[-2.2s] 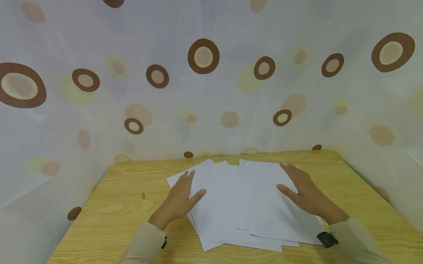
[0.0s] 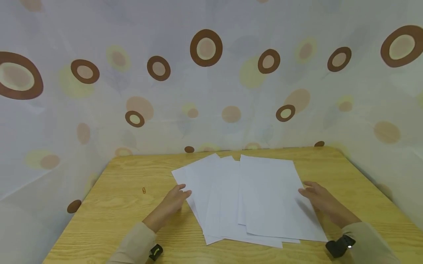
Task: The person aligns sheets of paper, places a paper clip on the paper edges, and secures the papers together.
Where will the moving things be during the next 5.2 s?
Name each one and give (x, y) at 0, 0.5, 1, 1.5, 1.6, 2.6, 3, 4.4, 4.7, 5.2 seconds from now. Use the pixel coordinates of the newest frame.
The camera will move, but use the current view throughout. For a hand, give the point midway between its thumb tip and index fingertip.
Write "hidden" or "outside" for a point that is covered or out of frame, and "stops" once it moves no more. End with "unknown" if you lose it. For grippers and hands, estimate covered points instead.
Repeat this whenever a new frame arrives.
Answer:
left hand: (194, 186) (193, 189) (195, 189) (199, 189) (199, 189) (200, 193) (199, 194) (209, 196) (205, 195) (203, 192)

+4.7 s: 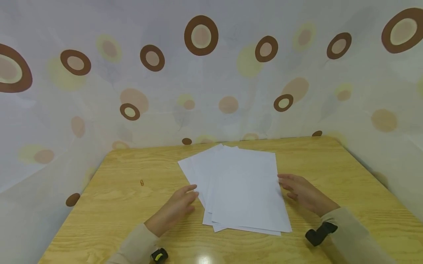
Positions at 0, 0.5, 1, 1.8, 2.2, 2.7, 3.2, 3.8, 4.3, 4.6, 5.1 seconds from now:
stack of white paper sheets: (237, 188) (236, 187) (235, 187) (235, 188) (235, 187) (235, 187) (236, 188) (236, 185) (236, 183) (237, 176) (234, 177)
left hand: (203, 187) (201, 184) (204, 186) (208, 187) (207, 185) (206, 185) (207, 186) (209, 187) (208, 186) (205, 184) (209, 178)
right hand: (281, 176) (277, 175) (274, 175) (275, 176) (275, 176) (275, 175) (273, 179) (266, 183) stops

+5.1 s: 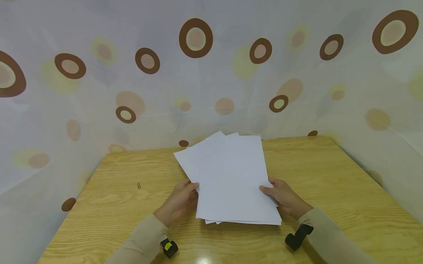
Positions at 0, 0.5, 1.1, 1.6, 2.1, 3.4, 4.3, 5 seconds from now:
stack of white paper sheets: (231, 178) (229, 176) (231, 164) (230, 146) (230, 136) (230, 146) (232, 150) (231, 156)
left hand: (206, 180) (210, 177) (212, 170) (209, 164) (208, 161) (209, 169) (211, 171) (214, 174)
right hand: (263, 181) (260, 179) (266, 164) (264, 158) (266, 157) (262, 165) stops

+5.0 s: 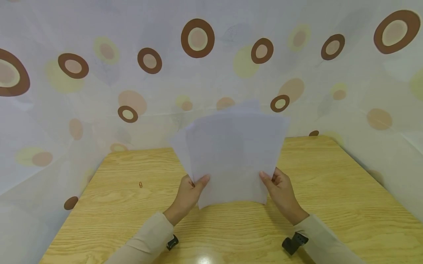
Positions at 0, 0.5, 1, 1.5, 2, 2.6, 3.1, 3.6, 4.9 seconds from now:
stack of white paper sheets: (233, 155) (233, 158) (234, 162) (236, 163) (239, 163) (238, 159) (238, 167) stops
left hand: (215, 173) (216, 171) (214, 164) (213, 159) (217, 158) (215, 156) (217, 160) (220, 154) (221, 163)
right hand: (262, 168) (262, 167) (264, 162) (265, 158) (264, 160) (264, 158) (265, 160) (262, 155) (259, 162)

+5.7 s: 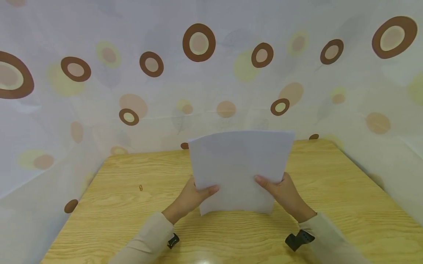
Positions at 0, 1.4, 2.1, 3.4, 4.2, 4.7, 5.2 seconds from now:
left hand: (223, 178) (221, 150) (220, 153) (221, 155) (214, 147) (220, 149) (223, 146)
right hand: (260, 173) (258, 171) (262, 136) (270, 132) (242, 137) (240, 137) (234, 137)

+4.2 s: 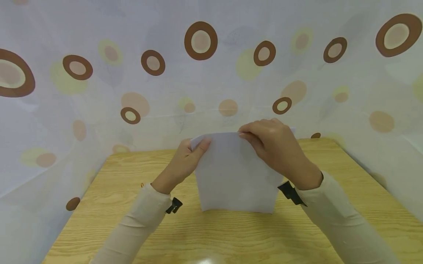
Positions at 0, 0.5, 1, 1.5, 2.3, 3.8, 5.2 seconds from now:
left hand: (216, 146) (222, 148) (225, 145) (224, 145) (220, 173) (152, 183) (148, 188)
right hand: (244, 136) (242, 137) (237, 136) stops

